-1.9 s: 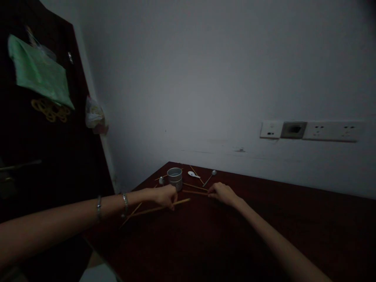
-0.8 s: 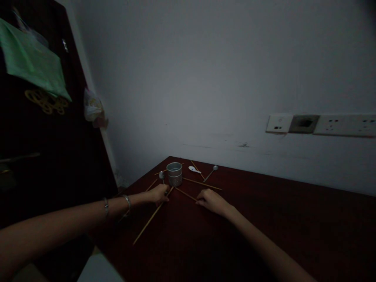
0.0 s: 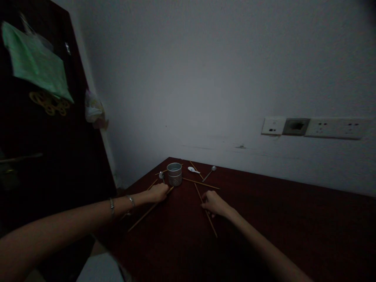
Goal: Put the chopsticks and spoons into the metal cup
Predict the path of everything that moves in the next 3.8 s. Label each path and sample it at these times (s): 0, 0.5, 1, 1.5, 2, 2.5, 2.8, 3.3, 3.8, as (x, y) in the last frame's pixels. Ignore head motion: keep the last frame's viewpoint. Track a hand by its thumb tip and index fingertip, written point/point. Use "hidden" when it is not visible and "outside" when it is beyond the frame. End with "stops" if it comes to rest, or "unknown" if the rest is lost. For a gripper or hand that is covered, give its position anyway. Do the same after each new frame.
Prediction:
metal cup: (175, 174) (175, 174) (175, 174) (175, 174) (175, 167) (174, 161) (177, 163) (175, 159) (174, 156)
brown wooden chopstick: (205, 208) (188, 207) (183, 205) stops
left hand: (165, 195)/(166, 197) (165, 197)/(164, 195) (170, 177)/(168, 162) (176, 175)/(169, 157) unknown
right hand: (203, 207)/(201, 204) (188, 205)/(186, 196) (200, 198)/(195, 193) (205, 201)/(200, 199) (204, 204)/(200, 205) stops

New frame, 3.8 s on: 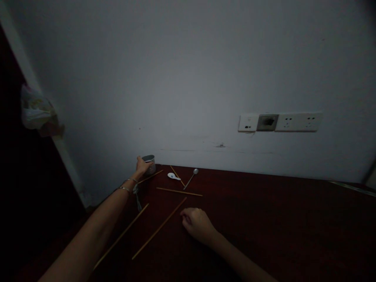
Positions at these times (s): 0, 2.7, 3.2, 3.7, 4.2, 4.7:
right hand: (185, 220)/(180, 219) (186, 220)/(180, 218) (186, 221)/(179, 218) (193, 203)/(187, 201) (247, 195)/(243, 188) (284, 214)/(286, 205)

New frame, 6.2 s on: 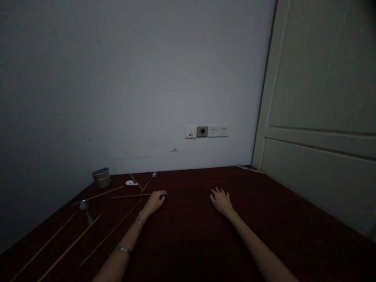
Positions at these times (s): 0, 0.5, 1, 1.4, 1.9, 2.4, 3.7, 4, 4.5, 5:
light wooden chopstick: (72, 246) (72, 246) (72, 246) (72, 246) (72, 246) (72, 246) outside (37, 244) (149, 190) (173, 190)
light wooden chopstick: (46, 244) (46, 244) (46, 244) (46, 244) (46, 244) (46, 244) (16, 254) (51, 229) (140, 185) (171, 191)
left hand: (164, 197)/(168, 195) (163, 201)/(168, 195) (163, 201)/(168, 195) (164, 201)/(169, 196) (133, 195)/(140, 192) (34, 236)/(41, 236) (56, 228)/(50, 235) (87, 202)/(79, 209) (148, 174)/(148, 178) (175, 180)/(176, 182)
right hand: (211, 196)/(212, 191) (212, 197)/(212, 192) (213, 197)/(212, 192) (213, 197)/(212, 192) (164, 193)/(162, 191) (89, 236)/(84, 238) (76, 237)/(73, 240) (103, 210)/(101, 210) (164, 181)/(159, 180) (180, 182)/(177, 181)

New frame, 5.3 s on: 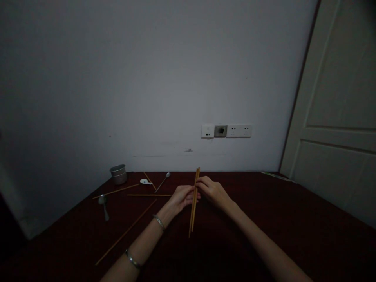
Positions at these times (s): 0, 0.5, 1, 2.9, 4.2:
light wooden chopstick: (195, 201) (193, 202) (199, 205) (192, 229) (191, 228)
light wooden chopstick: (193, 202) (192, 203) (197, 207) (189, 230) (189, 228)
left hand: (195, 187)/(197, 190) (195, 190)/(195, 190) (201, 194)/(200, 194) (192, 216)/(190, 215) (193, 214)/(188, 213)
right hand: (200, 189)/(195, 186) (202, 187)/(196, 183) (201, 179)/(200, 179) unknown

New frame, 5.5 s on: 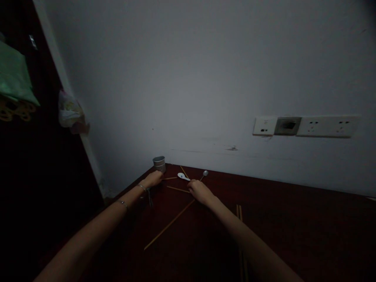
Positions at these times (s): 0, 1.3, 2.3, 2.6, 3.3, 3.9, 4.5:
wooden chopstick: (160, 179) (172, 159) (270, 213) (264, 214) (262, 216) (265, 226) (267, 243)
wooden chopstick: (188, 191) (204, 171) (274, 213) (267, 214) (264, 219) (267, 228) (271, 246)
left hand: (161, 179)/(162, 180) (173, 160)/(175, 161) (267, 194)/(261, 191) (260, 193)/(254, 191) (259, 195)/(254, 193) (261, 203)/(255, 200) (262, 205)/(256, 207)
right hand: (191, 188)/(188, 191) (208, 175)/(203, 170) (270, 200)/(265, 192) (263, 204)/(259, 197) (260, 204)/(257, 201) (260, 209)/(260, 207) (263, 225)/(264, 222)

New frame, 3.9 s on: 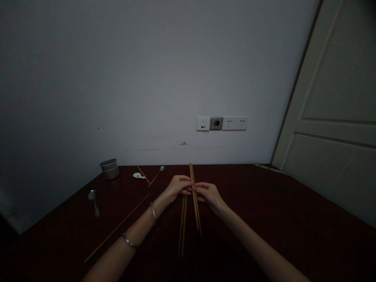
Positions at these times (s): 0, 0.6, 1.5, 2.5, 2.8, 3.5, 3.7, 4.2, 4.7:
wooden chopstick: (194, 198) (195, 211) (194, 212) (193, 223) stops
wooden chopstick: (196, 200) (198, 212) (197, 214) (195, 225) stops
left hand: (195, 183)/(192, 182) (196, 184)/(193, 187) (196, 185)/(191, 190) (185, 200)/(182, 202) (185, 200)/(183, 203) (187, 200)/(184, 202) (187, 201)/(184, 203) (179, 186)/(175, 194) (133, 198)/(131, 200)
right hand: (192, 187)/(194, 186) (193, 198)/(196, 196) (191, 197)/(196, 201) (192, 208)/(192, 209) (190, 208)/(192, 210) (190, 209)/(192, 212) (190, 208)/(192, 210) (197, 195)/(202, 201) (179, 196)/(184, 204)

